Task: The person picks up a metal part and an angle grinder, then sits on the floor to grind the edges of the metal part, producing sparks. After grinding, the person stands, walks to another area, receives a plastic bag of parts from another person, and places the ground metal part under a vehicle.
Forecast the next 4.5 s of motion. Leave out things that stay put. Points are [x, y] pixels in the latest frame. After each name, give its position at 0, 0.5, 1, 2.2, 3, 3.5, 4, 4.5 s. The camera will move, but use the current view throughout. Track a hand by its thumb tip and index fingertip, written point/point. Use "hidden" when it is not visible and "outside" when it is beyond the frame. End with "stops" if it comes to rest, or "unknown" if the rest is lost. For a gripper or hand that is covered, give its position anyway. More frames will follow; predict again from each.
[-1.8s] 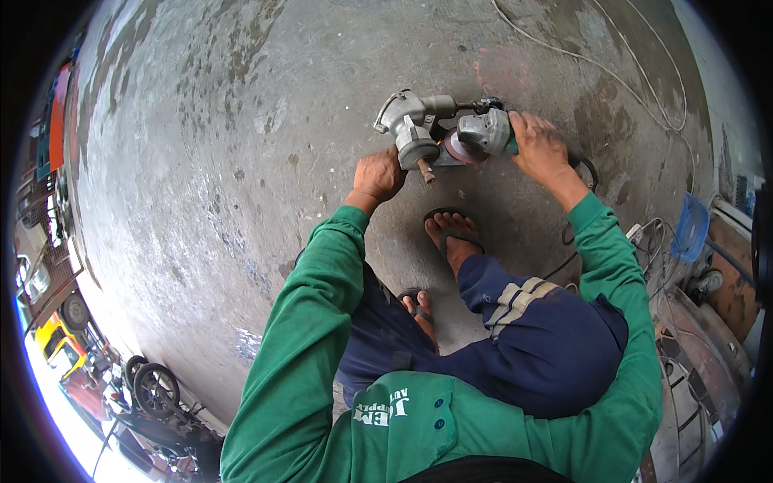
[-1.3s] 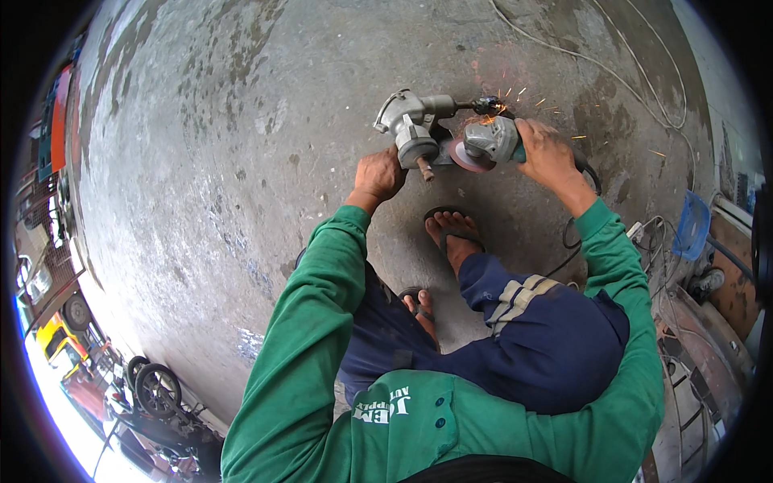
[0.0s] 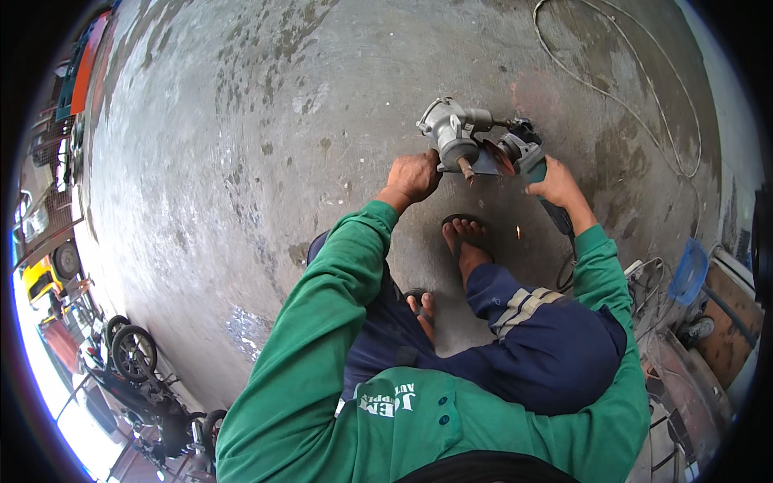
teal angle grinder: [535, 170] [567, 203] [558, 170] [552, 195] [624, 211] [598, 191] [580, 180] [580, 172]
metal steering gearbox with bracket plate: [458, 135] [462, 130] [465, 151] stops
white power strip: [632, 268] [632, 268] [632, 268] [632, 268] [632, 268] [632, 268] [632, 268] [625, 241]
left hand: [438, 171]/[430, 163] [460, 172]/[450, 175] [455, 169]/[460, 184] [448, 150]/[443, 164] [584, 255]/[587, 236] [591, 224]/[579, 211] [572, 208]/[545, 191] [637, 233]/[617, 250]
right hand: [531, 188]/[540, 160] [567, 206]/[562, 187] [544, 179]/[559, 154] [543, 211]/[560, 183] [621, 193]/[613, 195] [641, 268]/[649, 274] [619, 270]/[620, 282] [625, 260]/[622, 268]

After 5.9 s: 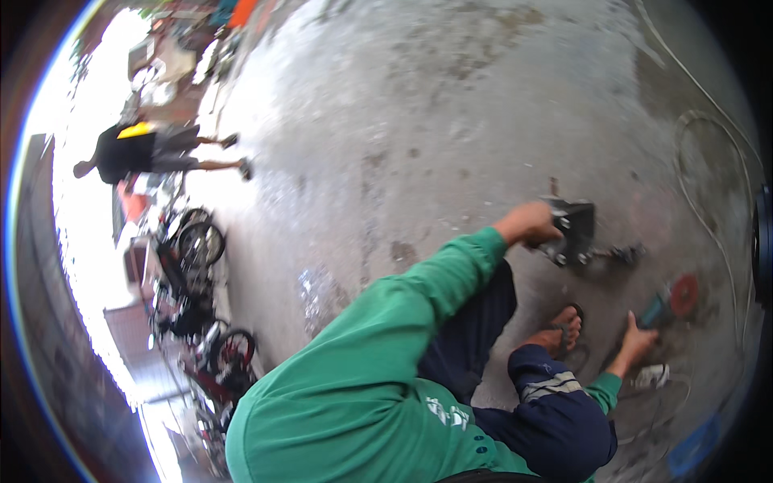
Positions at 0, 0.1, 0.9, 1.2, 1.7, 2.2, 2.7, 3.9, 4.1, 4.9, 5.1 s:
teal angle grinder: [656, 314] [667, 315] [688, 438] hidden outside outside outside [216, 45] [212, 52] [196, 90] [195, 100]
metal steering gearbox with bracket plate: [574, 234] [583, 228] [332, 345] [303, 395] [347, 439] [275, 363] [264, 198] [205, 134] [198, 132] [186, 155] [184, 163]
left hand: [555, 234]/[535, 234] [570, 238]/[562, 247] [310, 370]/[310, 377] [284, 418]/[283, 422] [324, 458]/[331, 455] [252, 394]/[269, 410] [225, 205]/[240, 214] [197, 129]/[198, 127] [193, 129]/[190, 127] [181, 153]/[179, 152] [180, 161]/[179, 160]
right hand: [629, 308]/[649, 324] [644, 315]/[661, 333] [650, 461]/[681, 443] unknown

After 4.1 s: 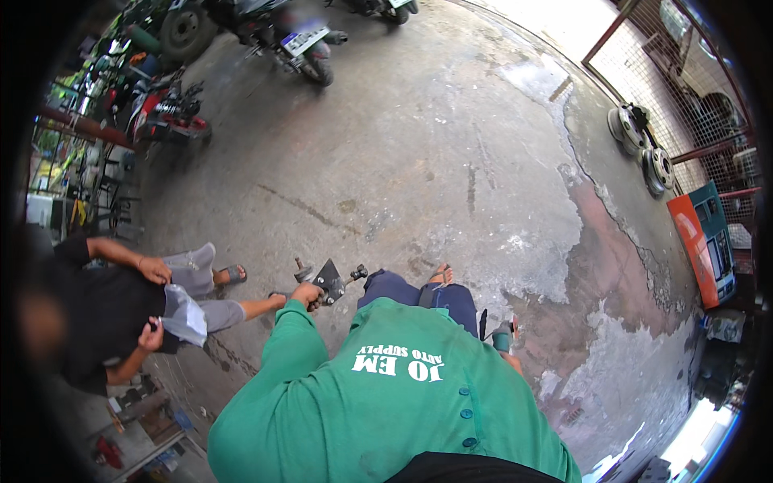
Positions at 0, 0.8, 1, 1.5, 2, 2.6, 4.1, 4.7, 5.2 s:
teal angle grinder: [501, 342] [586, 150] [586, 112] [582, 27] outside outside outside outside outside
metal steering gearbox with bracket plate: [327, 283] [450, 75] [461, 42] [482, 21] outside outside outside outside outside
left hand: [323, 291]/[321, 297] [448, 79]/[447, 80] [460, 44]/[461, 45] [483, 19]/[480, 21] outside outside outside outside outside
right hand: [490, 347]/[492, 351] [584, 166]/[584, 175] [585, 124]/[587, 132] [582, 34]/[585, 40] [576, 5]/[577, 8] outside outside outside outside

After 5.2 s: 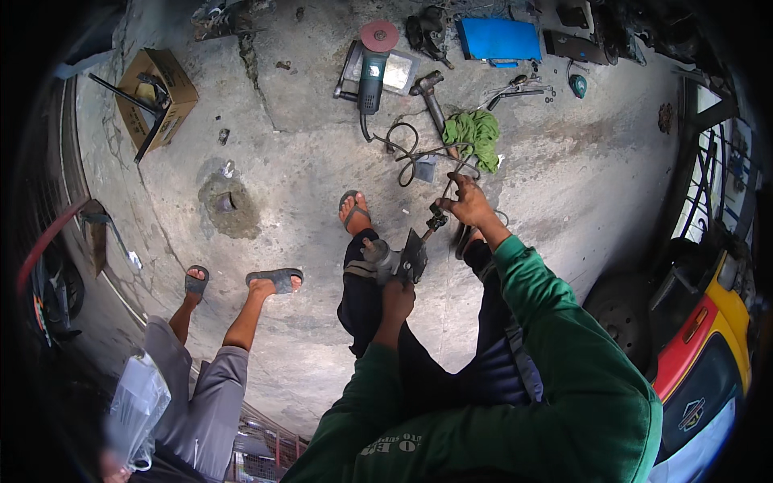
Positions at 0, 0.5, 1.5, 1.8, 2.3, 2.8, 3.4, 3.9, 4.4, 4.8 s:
metal steering gearbox with bracket plate: [407, 258] [485, 216] [538, 125] stops
large clear plastic bag with discs and paper: [139, 408] [139, 408] [139, 408] [139, 408] [361, 169] [381, 191] [392, 204] [466, 210] [548, 145] [583, 155]
left hand: [411, 282]/[410, 290] [485, 232]/[483, 241] [489, 157]/[483, 159] [364, 177]/[347, 194] [359, 162]/[341, 168] [379, 191]/[357, 193] [370, 214]/[376, 218] [524, 238]/[511, 232] [541, 148]/[524, 141] [574, 114]/[569, 126]
right hand: [439, 202]/[453, 173] [520, 258]/[518, 245] [560, 244]/[557, 231] [560, 244]/[555, 229] [559, 255]/[550, 240] [535, 220]/[524, 206] [532, 196]/[520, 190] [558, 192]/[540, 170] [552, 144]/[537, 139] [542, 134]/[530, 127]

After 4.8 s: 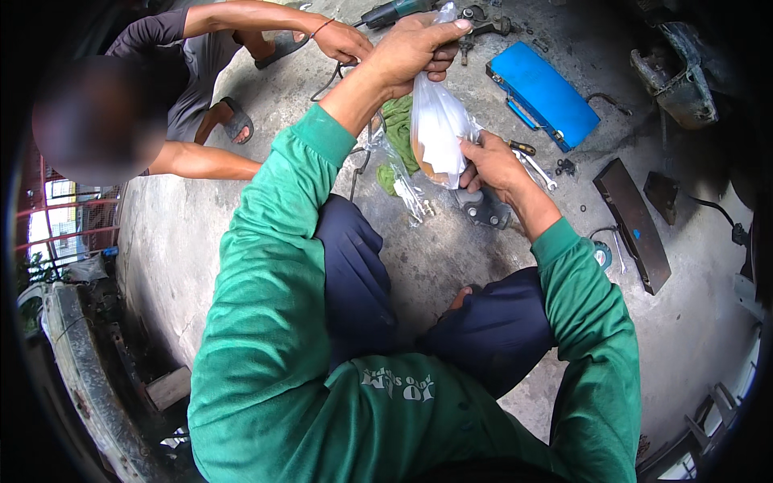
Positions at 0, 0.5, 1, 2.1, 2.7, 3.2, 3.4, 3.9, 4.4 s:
large clear plastic bag with discs and paper: [442, 128] [437, 138] [425, 143] [228, 88] stops
narrow clear plastic bag of bolts: [405, 184] [405, 184] [408, 192] [343, 156] [335, 120] [339, 121] [338, 117] [337, 118] [354, 102]
left hand: [466, 22]/[449, 44] [560, 94]/[557, 75] [401, 178]/[417, 164] [338, 104]/[356, 112] [325, 95]/[345, 83] [328, 106]/[343, 100] [326, 104]/[340, 98] [332, 110]/[342, 97] [352, 156]/[354, 147]
right hand: [452, 144]/[455, 141] [477, 116]/[487, 114] [485, 140]/[496, 135] [419, 108]/[438, 84] [401, 131]/[401, 141] [405, 105]/[402, 131] [402, 101]/[396, 122] [405, 106]/[405, 127] [423, 102]/[427, 120]

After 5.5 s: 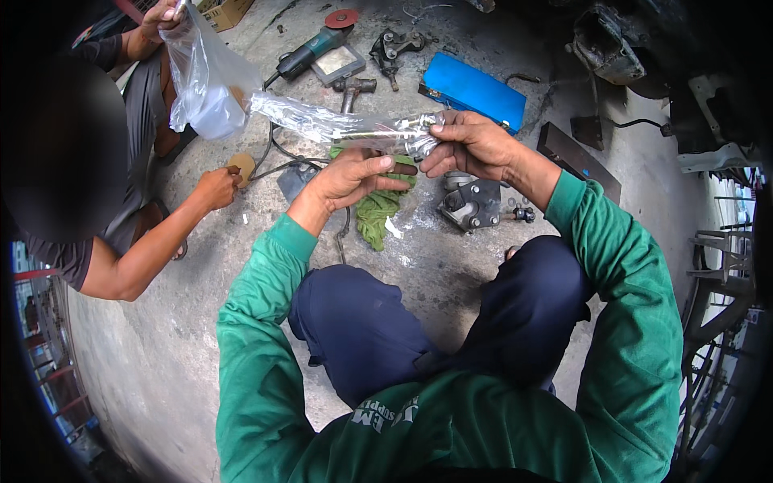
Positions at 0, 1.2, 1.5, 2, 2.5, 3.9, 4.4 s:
metal steering gearbox with bracket plate: [472, 203] [472, 203] [472, 203] [472, 204] [461, 201] stops
left hand: [391, 147]/[407, 139] [417, 186]/[399, 169] [433, 213]/[413, 187] [467, 208]/[443, 200] [447, 203]/[431, 190] stops
right hand: [435, 128]/[424, 135] [473, 51]/[479, 36] [488, 101]/[490, 81] [513, 281]/[508, 273] [526, 227]/[524, 206] [517, 224]/[516, 205] [516, 191]/[515, 183]

